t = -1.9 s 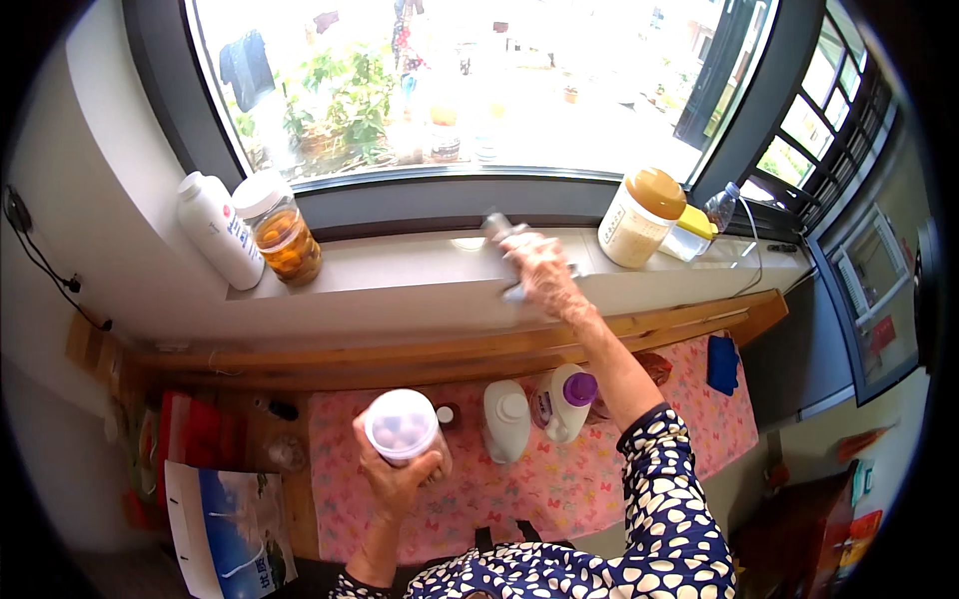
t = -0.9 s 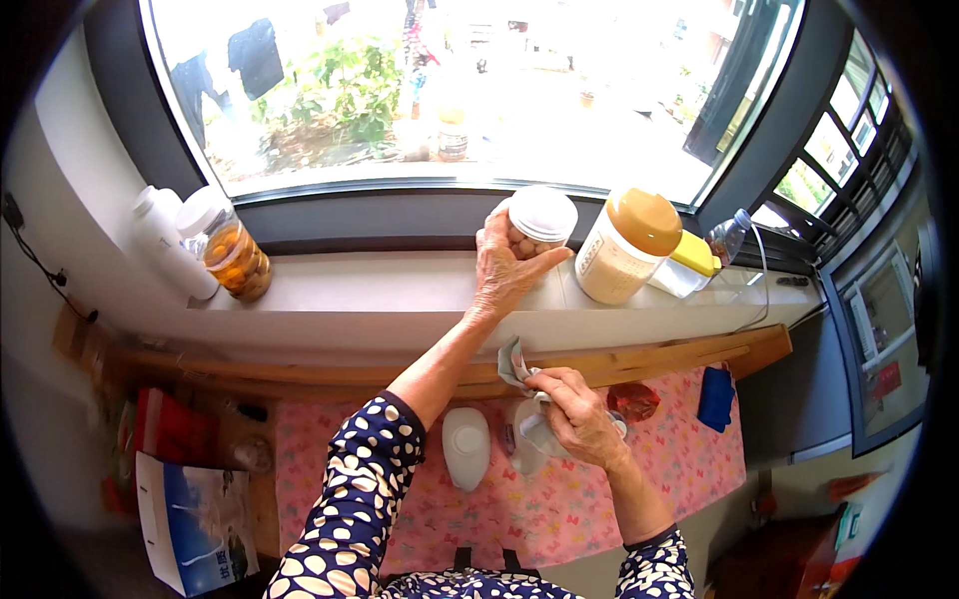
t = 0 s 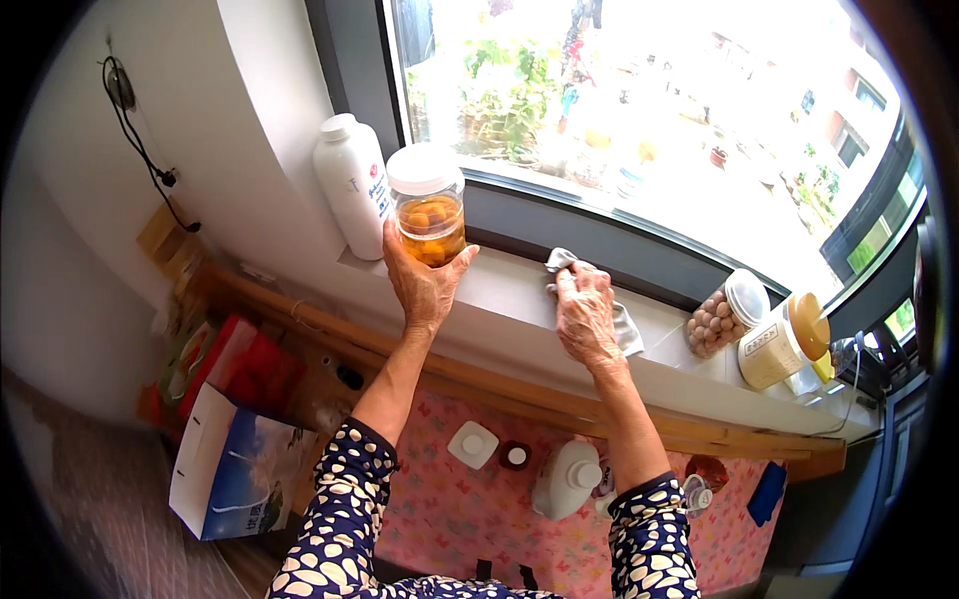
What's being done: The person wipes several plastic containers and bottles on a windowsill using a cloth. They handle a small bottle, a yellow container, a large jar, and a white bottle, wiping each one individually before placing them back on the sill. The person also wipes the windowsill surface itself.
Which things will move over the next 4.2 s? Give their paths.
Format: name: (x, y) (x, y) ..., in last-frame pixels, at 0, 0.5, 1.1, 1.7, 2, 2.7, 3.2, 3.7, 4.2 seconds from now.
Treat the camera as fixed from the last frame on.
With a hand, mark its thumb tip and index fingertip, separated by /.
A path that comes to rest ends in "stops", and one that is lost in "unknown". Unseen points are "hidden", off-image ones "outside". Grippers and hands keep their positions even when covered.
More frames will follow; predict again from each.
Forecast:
gray cleaning cloth: (596, 304) (551, 289) (569, 294) (499, 274) (469, 338) (518, 385) (567, 460) (597, 467) (702, 475)
large white-lidded jar of orange fruit: (429, 211) (426, 215) (444, 273) (380, 342) (392, 349) (484, 414) (538, 475) (575, 497) (558, 487)
left hand: (472, 248)/(397, 217) (466, 251)/(410, 226) (477, 321)/(418, 274) (431, 382)/(379, 337) (441, 395)/(384, 347) (508, 453)/(455, 401) (550, 497)/(514, 450) (579, 522)/(548, 469) (562, 523)/(524, 469)
right hand: (563, 295)/(565, 268) (530, 304)/(515, 279) (504, 281)/(498, 250) (467, 270)/(464, 246) (480, 301)/(477, 293) (507, 336)/(501, 313) (551, 479)/(546, 439) (609, 467)/(615, 423) (701, 489)/(737, 461)

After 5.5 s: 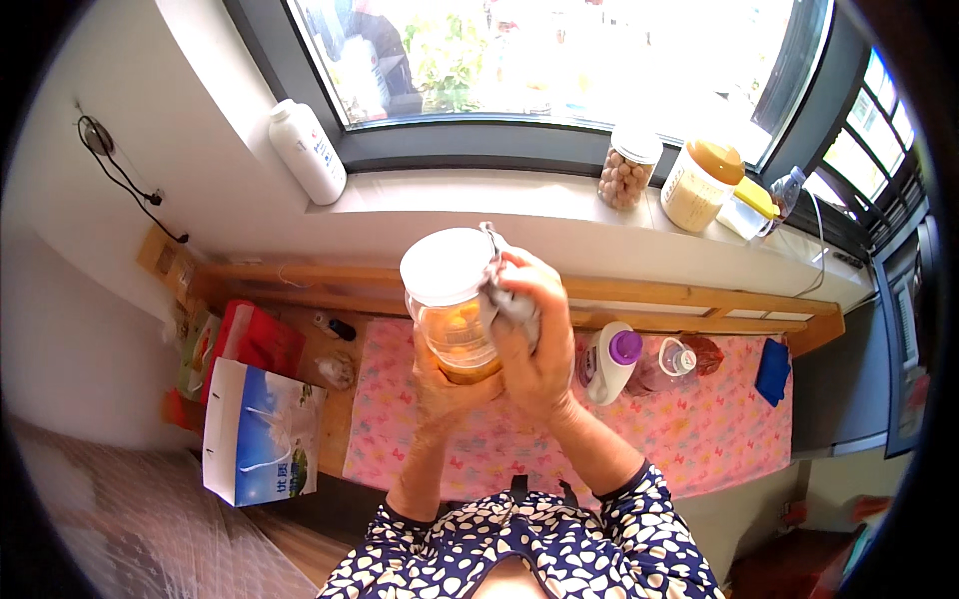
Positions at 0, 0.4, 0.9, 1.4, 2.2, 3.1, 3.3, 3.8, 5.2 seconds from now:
gray cleaning cloth: (508, 297) (507, 325) (527, 311) (535, 316) (515, 239) (548, 329) (550, 325) (523, 377) (549, 323)
large white-lidded jar of orange fruit: (454, 305) (444, 301) (449, 306) (469, 279) (484, 333) (457, 301) (462, 294) (449, 301) (455, 307)
left hand: (507, 364)/(451, 305) (506, 384)/(452, 305) (493, 379)/(456, 301) (505, 346)/(429, 275) (506, 396)/(444, 306) (468, 369)/(446, 271) (470, 353)/(429, 269) (499, 350)/(458, 303) (452, 382)/(430, 271)
right hand: (502, 317)/(505, 277) (498, 343)/(504, 302) (517, 309)/(511, 271) (524, 325)/(540, 283) (532, 252)/(502, 232) (542, 350)/(555, 308) (541, 346)/(556, 303) (497, 389)/(533, 364) (545, 352)/(555, 306)

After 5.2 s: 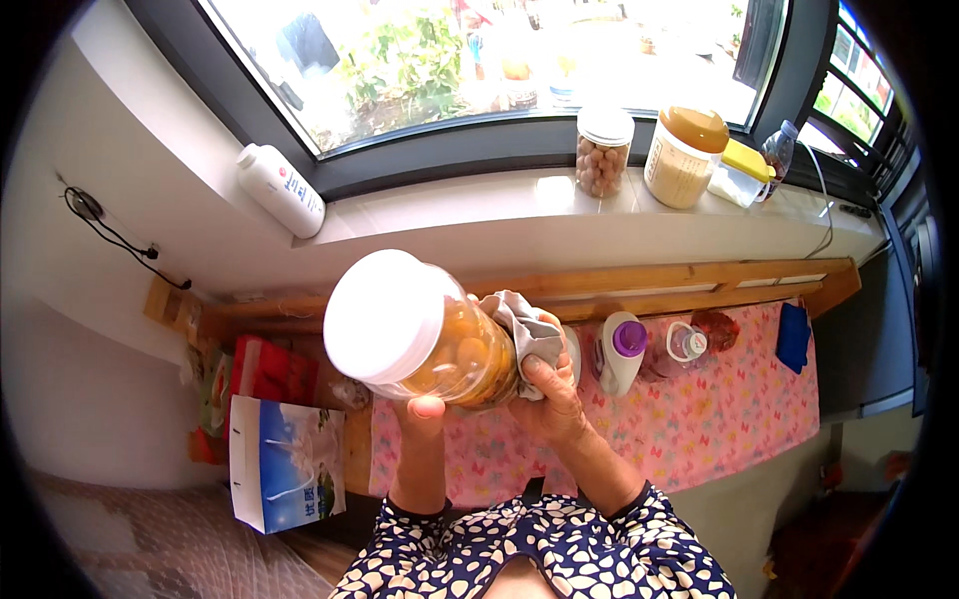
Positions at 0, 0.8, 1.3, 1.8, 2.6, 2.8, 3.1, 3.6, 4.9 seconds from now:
gray cleaning cloth: (527, 332) (509, 334) (466, 305) (502, 356) (480, 330) (430, 336) (476, 307) (527, 352) (499, 355)
large white-lidded jar of orange fruit: (421, 332) (440, 358) (471, 373) (402, 329) (471, 378) (495, 389) (468, 364) (435, 325) (404, 325)
left hand: (419, 411)/(399, 297) (493, 412)/(432, 302) (498, 433)/(436, 313) (426, 369)/(400, 300) (502, 426)/(445, 334) (506, 422)/(457, 327) (490, 405)/(437, 319) (460, 385)/(432, 298) (423, 370)/(401, 290)
right hand: (524, 364)/(533, 313) (495, 361)/(491, 302) (470, 306)/(431, 317) (498, 376)/(502, 328) (487, 369)/(462, 314) (458, 326)/(424, 326) (480, 391)/(469, 281) (520, 363)/(522, 319) (498, 308)/(468, 309)

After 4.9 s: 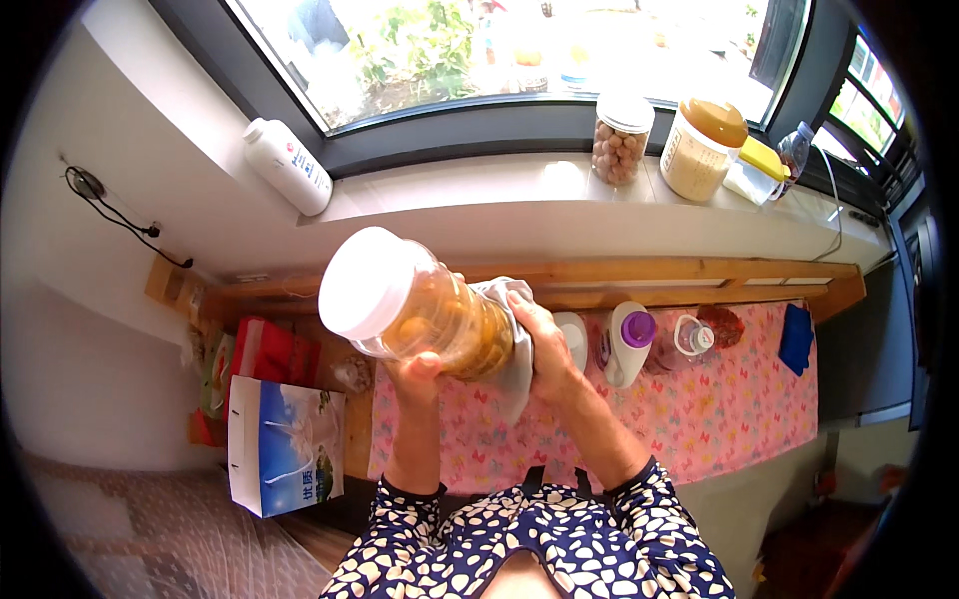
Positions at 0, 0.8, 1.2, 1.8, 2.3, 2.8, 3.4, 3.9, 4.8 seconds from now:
gray cleaning cloth: (509, 341) (506, 268) (559, 168) (464, 195) (412, 184) (492, 201) (582, 273) (562, 270) (497, 272)
large white-lidded jar of orange fruit: (415, 307) (429, 270) (396, 283) (378, 284) (362, 307) (396, 241) (529, 128) (547, 118) (555, 135)
left hand: (435, 355)/(412, 271) (471, 297)/(416, 250) (418, 302)/(364, 269) (405, 299)/(356, 276) (391, 317)/(345, 304) (437, 263)/(379, 234) (569, 152)/(508, 115) (568, 144)/(490, 102) (312, 171)/(278, 184)
right hand: (511, 292)/(479, 293) (493, 299)/(513, 250) (546, 192)/(558, 160) (435, 215)/(421, 193) (378, 205)/(363, 194) (484, 215)/(464, 195) (592, 293)/(582, 257) (572, 282)/(573, 243) (506, 277)/(504, 241)

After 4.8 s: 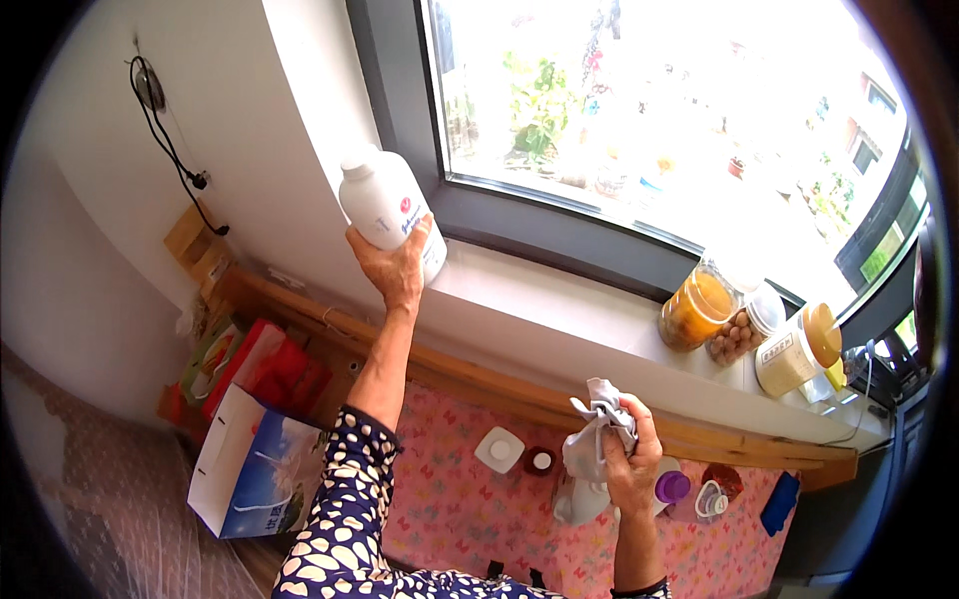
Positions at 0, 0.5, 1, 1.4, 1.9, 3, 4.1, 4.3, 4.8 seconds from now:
gray cleaning cloth: (599, 425) (544, 416) (608, 432) (673, 498) (631, 459) (585, 485) (489, 474) (459, 487) (460, 485)
white baby powder bottle: (391, 214) (481, 406) (545, 448) (572, 464) (580, 486) (567, 467) (457, 441) (432, 424) (397, 415)
left hand: (428, 219)/(377, 210) (521, 434)/(471, 379) (579, 484)/(532, 435) (589, 490)/(549, 453) (586, 505)/(553, 468) (587, 507)/(553, 455) (479, 477)/(456, 429) (440, 455)/(425, 409) (375, 441)/(400, 402)
right hand: (605, 432)/(620, 398) (539, 442)/(559, 408) (599, 441)/(610, 416) (650, 507)/(677, 486) (635, 439)/(636, 422) (579, 504)/(597, 487) (477, 503)/(484, 472) (452, 509)/(450, 481) (440, 504)/(425, 491)

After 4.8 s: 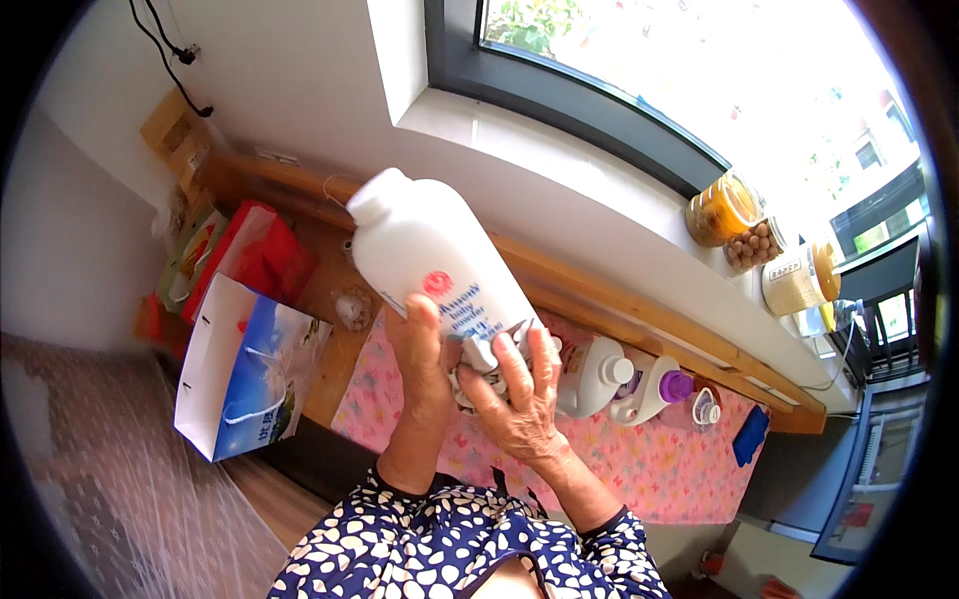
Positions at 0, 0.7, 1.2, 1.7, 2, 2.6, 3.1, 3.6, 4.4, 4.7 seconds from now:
gray cleaning cloth: (494, 359) (587, 362) (668, 337) (644, 389) (661, 407) (622, 320) (462, 389) (532, 297) (506, 386) (496, 300)
white baby powder bottle: (439, 270) (504, 346) (616, 419) (601, 382) (635, 376) (537, 401) (450, 340) (472, 389) (501, 405) (428, 346)
left hand: (417, 301)/(430, 263) (451, 372)/(489, 305) (611, 442)/(593, 372) (601, 415)/(580, 359) (629, 407)/(586, 347) (539, 453)/(535, 363) (473, 403)/(460, 300) (438, 461)/(443, 334) (495, 464)/(488, 352) (431, 432)/(404, 313)
right hand: (470, 384)/(458, 368) (595, 378)/(574, 332) (696, 372)/(644, 319) (638, 404)/(611, 373) (634, 444)/(642, 377) (636, 363)/(613, 315) (447, 449)/(478, 410) (566, 350)/(551, 287) (536, 403)/(508, 366) (515, 335)/(489, 302)

